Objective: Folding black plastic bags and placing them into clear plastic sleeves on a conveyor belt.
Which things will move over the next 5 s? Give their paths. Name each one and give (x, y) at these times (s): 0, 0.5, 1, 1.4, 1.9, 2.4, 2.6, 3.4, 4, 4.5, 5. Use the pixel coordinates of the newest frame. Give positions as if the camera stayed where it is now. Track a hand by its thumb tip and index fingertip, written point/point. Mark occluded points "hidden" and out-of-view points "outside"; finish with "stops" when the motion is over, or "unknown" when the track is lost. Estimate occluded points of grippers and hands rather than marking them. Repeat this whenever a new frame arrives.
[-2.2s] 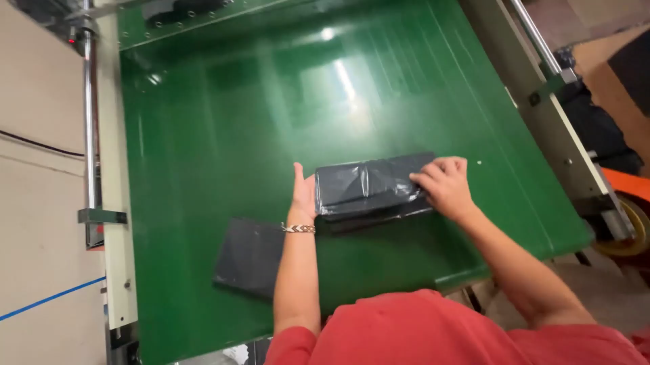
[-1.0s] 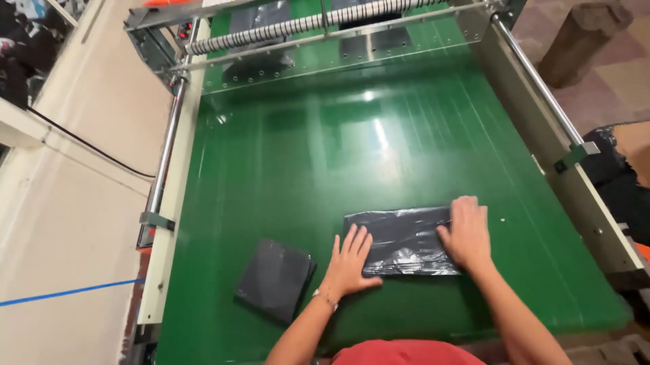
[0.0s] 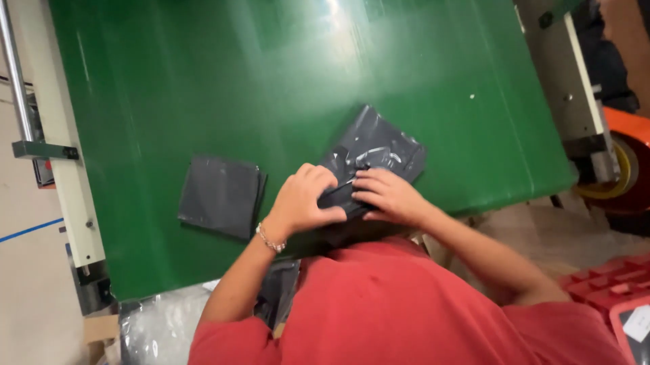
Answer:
black plastic bag bundle: (371, 160) (343, 166) (347, 168) (342, 168) (354, 174) (371, 160) (372, 157) (310, 223) (213, 194) (201, 220) (236, 197)
folded black plastic bag bundle: (221, 197) (221, 197) (221, 197) (221, 197) (221, 197) (221, 197) (221, 197) (221, 197) (221, 197) (219, 232) (230, 216)
left hand: (348, 215)/(334, 187) (353, 223)/(347, 206) (348, 218)/(352, 212) (344, 219)/(347, 210) (356, 233)/(355, 235) (340, 161)/(331, 156) (335, 151)/(328, 152) (281, 215)/(256, 199) (192, 165)/(174, 171) (190, 211)/(164, 204) outside/(157, 360)
right hand: (362, 219)/(354, 194) (355, 180)/(362, 178) (375, 181)/(360, 172) (361, 171)/(367, 172) (357, 233)/(343, 209) (392, 164)/(384, 171) (392, 154)/(383, 162) (328, 213)/(328, 196) (219, 183)/(232, 171) (213, 217)/(205, 196) (237, 187)/(246, 183)

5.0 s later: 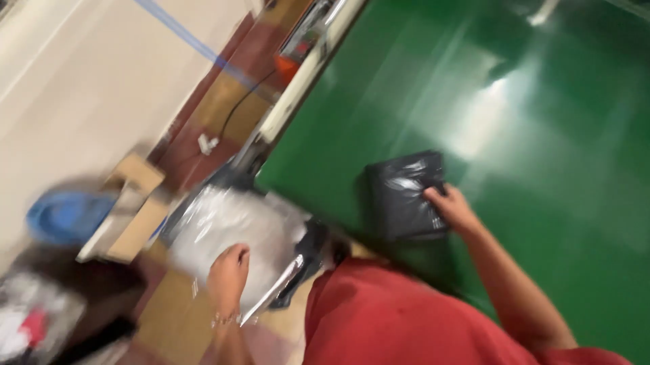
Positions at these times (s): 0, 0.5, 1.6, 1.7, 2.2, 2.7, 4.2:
black plastic bag bundle: (409, 195) (420, 192) (527, 280) (529, 287) (490, 239) (456, 238) (465, 257)
folded black plastic bag bundle: (380, 201) (390, 200) (479, 266) (479, 271) (449, 266) hidden hidden
clear plastic sleeve: hidden (232, 238) (458, 163) (468, 157) (463, 152) (467, 159) (470, 228)
left hand: (244, 256)/(247, 254) (267, 262)/(261, 254) (490, 222)/(477, 204) (481, 219)/(476, 201) (498, 195)/(490, 190) (507, 205)/(509, 201) (421, 258)/(418, 260)
right hand: (426, 190)/(425, 192) (432, 187)/(433, 188) (546, 286)/(540, 283) (545, 292)/(540, 288) (506, 243)/(503, 245) (469, 226)/(472, 219) (497, 276)/(503, 289)

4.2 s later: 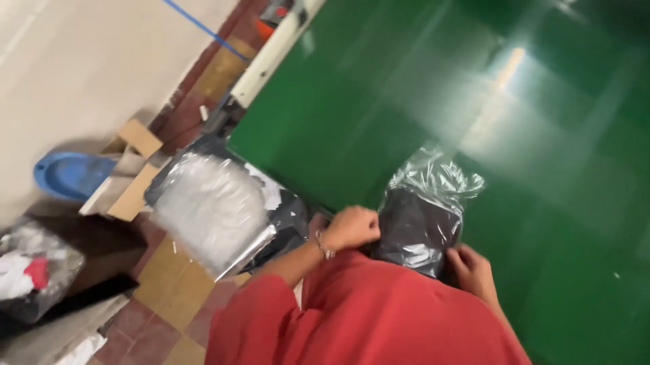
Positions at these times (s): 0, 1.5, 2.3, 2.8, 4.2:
black plastic bag bundle: (418, 231) (392, 170) (396, 169) (400, 161) (441, 239)
clear plastic sleeve: (427, 203) (398, 175) (404, 177) (406, 169) (456, 241)
white paper label: hidden (240, 188) (432, 250) (401, 180) hidden
left hand: (374, 228)/(373, 231) (229, 187)/(231, 190) (402, 217)/(401, 210) (411, 223)/(404, 219) (478, 233)/(465, 236)
right hand: (449, 252)/(454, 265) (483, 207)/(483, 207) (432, 265)/(433, 256) (398, 202)/(408, 186) (428, 259)/(489, 272)

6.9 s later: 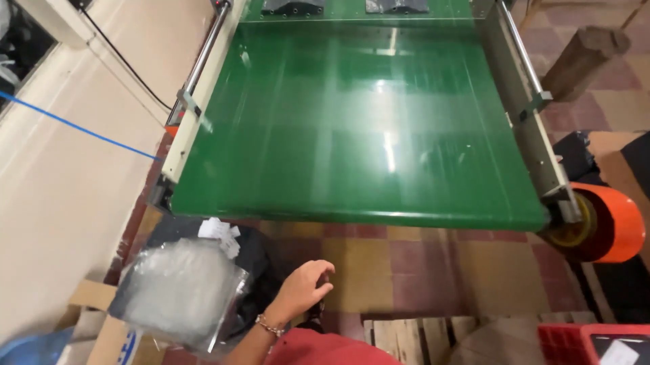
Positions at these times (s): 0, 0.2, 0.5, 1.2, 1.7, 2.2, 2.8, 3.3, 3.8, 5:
left hand: (329, 287)/(331, 275) (309, 267)/(313, 258) (264, 227)/(269, 225) (258, 184)/(263, 176) (287, 191)/(286, 190) (293, 188)/(288, 191) (289, 184)/(288, 188) (292, 191)/(289, 195) (291, 188)/(288, 191) (289, 186)/(285, 189)

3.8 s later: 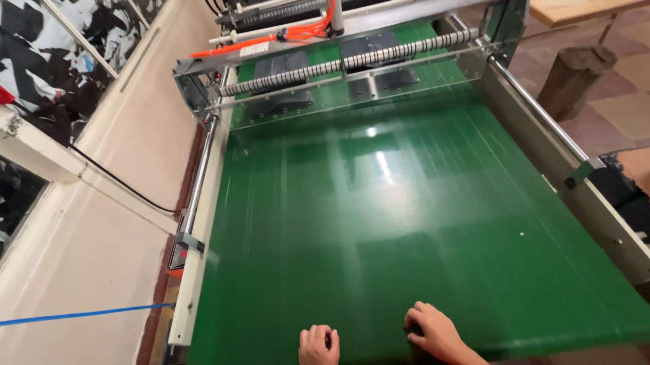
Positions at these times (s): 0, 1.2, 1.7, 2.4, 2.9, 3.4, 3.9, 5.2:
left hand: (332, 331)/(329, 337) (330, 334)/(327, 341) (384, 336)/(375, 317) outside outside outside outside outside
right hand: (410, 339)/(409, 328) (411, 339)/(409, 330) (401, 311)/(393, 287) (350, 359)/(343, 350) outside outside outside outside

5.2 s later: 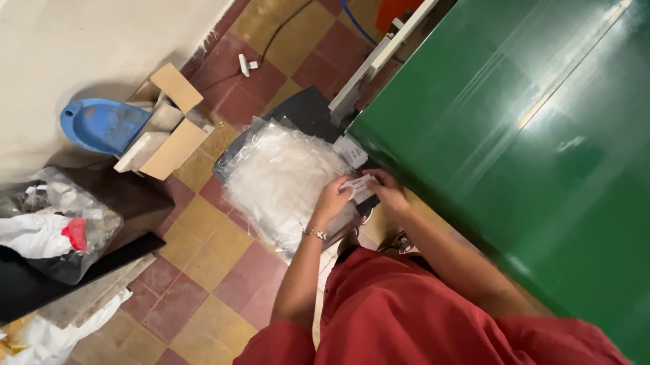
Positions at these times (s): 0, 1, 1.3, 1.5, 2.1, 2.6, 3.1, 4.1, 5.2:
bunch of white paper labels: (359, 188) (348, 159) (346, 157) (346, 157) (346, 157) hidden hidden hidden hidden
left hand: (355, 189)/(354, 177) (345, 144)/(343, 141) (338, 148)/(337, 138) (339, 180)/(337, 177) (567, 246)/(549, 244) (587, 244)/(590, 250) (551, 232)/(547, 234) outside outside
right hand: (363, 183)/(363, 171) (360, 163)/(364, 164) (358, 175)/(365, 172) (378, 219)/(374, 208) (554, 281)/(544, 274) (630, 302)/(624, 292) (645, 276)/(641, 266) outside outside

